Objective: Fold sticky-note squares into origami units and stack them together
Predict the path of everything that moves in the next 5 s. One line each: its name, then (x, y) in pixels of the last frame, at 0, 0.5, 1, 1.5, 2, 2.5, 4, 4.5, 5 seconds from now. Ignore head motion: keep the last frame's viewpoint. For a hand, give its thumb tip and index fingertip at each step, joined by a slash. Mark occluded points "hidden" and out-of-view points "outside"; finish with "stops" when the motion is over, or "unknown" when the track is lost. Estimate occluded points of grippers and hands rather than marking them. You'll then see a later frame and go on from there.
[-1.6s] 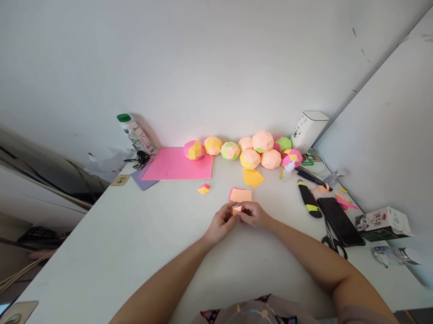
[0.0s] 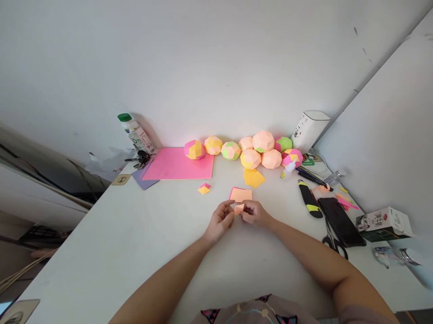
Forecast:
peach folded origami unit: (239, 210) (237, 210) (236, 210) (235, 210) (234, 207) (238, 205) (202, 192) stops
left hand: (234, 213)/(236, 202) (235, 210)/(236, 203) (232, 206)/(236, 212) (231, 206)/(234, 210) (228, 203)/(232, 202) (241, 223)/(248, 225) unknown
right hand: (242, 215)/(246, 216) (243, 214)/(238, 206) (240, 209)/(239, 219) (240, 209)/(238, 207) (240, 209)/(240, 211) (240, 203)/(241, 205) (257, 274)/(266, 284) unknown

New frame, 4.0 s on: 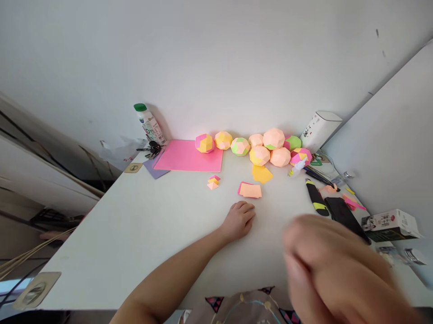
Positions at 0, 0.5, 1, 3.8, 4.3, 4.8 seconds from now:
peach sticky-note square: (251, 190) (251, 190) (251, 190) (249, 210) stops

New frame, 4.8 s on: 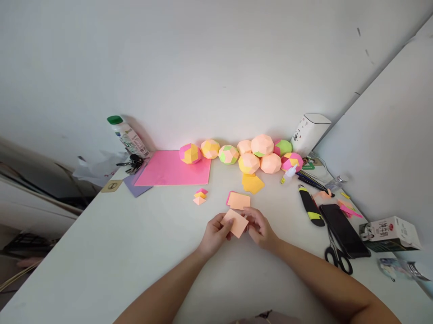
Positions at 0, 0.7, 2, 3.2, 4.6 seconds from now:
left hand: (233, 219)/(234, 221) (235, 222)/(238, 219) (237, 225)/(235, 224) (238, 227)/(236, 224) (239, 227)/(241, 232)
right hand: (247, 225)/(242, 213) (243, 223)/(242, 226) (243, 221)/(242, 225) (240, 231)/(241, 233) (245, 229)/(247, 230)

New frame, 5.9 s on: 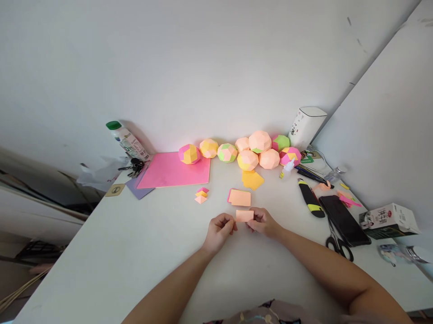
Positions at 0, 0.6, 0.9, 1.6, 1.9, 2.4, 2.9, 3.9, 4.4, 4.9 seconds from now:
left hand: (233, 220)/(233, 226) (236, 218)/(237, 223) (236, 217)/(234, 225) (236, 218)/(235, 222) (236, 219)/(236, 220) (236, 218)/(237, 219) (236, 218)/(238, 219) (234, 214)/(235, 220) (234, 213)/(237, 214) (235, 214)/(238, 218)
right hand: (249, 224)/(248, 223) (242, 224)/(247, 227) (241, 224)/(250, 225) (242, 222)/(246, 225) (242, 222)/(246, 225) (241, 222)/(246, 225) (242, 222)/(246, 226) (242, 227)/(240, 219) (241, 227)/(237, 216) (241, 227)/(239, 225)

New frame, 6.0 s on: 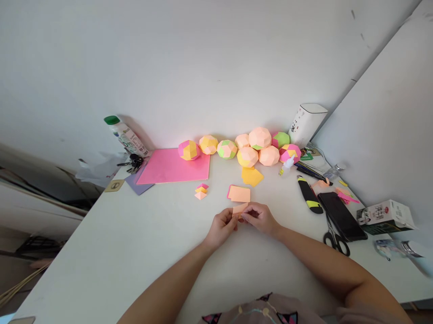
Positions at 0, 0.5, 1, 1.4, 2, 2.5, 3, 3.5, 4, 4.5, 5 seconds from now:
left hand: (239, 215)/(241, 216) (240, 215)/(241, 217) (237, 212)/(239, 211) (239, 212)/(240, 214) (240, 217)/(238, 222) (239, 216)/(237, 223) (240, 220)/(239, 223) (239, 218)/(236, 222) (241, 218)/(240, 223) (239, 216)/(238, 221) (240, 217)/(234, 224)
right hand: (243, 215)/(245, 218) (243, 215)/(244, 218) (242, 214)/(240, 217) (243, 212)/(244, 218) (243, 217)/(247, 221) (248, 215)/(251, 216) (243, 217)/(244, 220) (246, 211)/(248, 215) (244, 220)/(244, 220) (250, 211)/(254, 213) (246, 213)/(244, 212)

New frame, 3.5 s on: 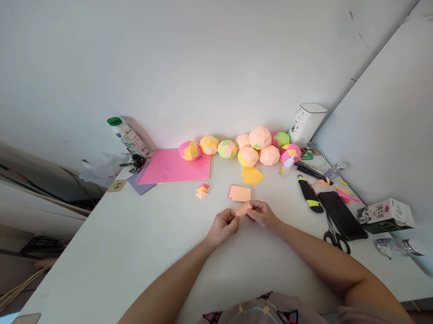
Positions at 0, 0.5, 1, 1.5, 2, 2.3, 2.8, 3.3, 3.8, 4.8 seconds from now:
peach sticky-note square: (243, 210) (243, 213) (239, 211) (239, 209) (240, 203) (240, 208) (243, 212) (243, 218) stops
left hand: (240, 216)/(236, 221) (242, 216)/(241, 222) (239, 215)/(239, 220) (241, 215)/(234, 223) (237, 213)/(235, 218) (237, 216)/(234, 223) (237, 213)/(232, 217) (238, 212)/(243, 213) (238, 215)/(241, 211) (241, 216)/(246, 211)
right hand: (247, 210)/(249, 214) (245, 218)/(245, 219) (251, 210)/(255, 212) (246, 212)/(244, 211) (248, 212)/(244, 207) (247, 216)/(242, 208) (245, 215)/(245, 214) (243, 215)/(249, 222) (243, 215)/(247, 220) (244, 213)/(246, 211)

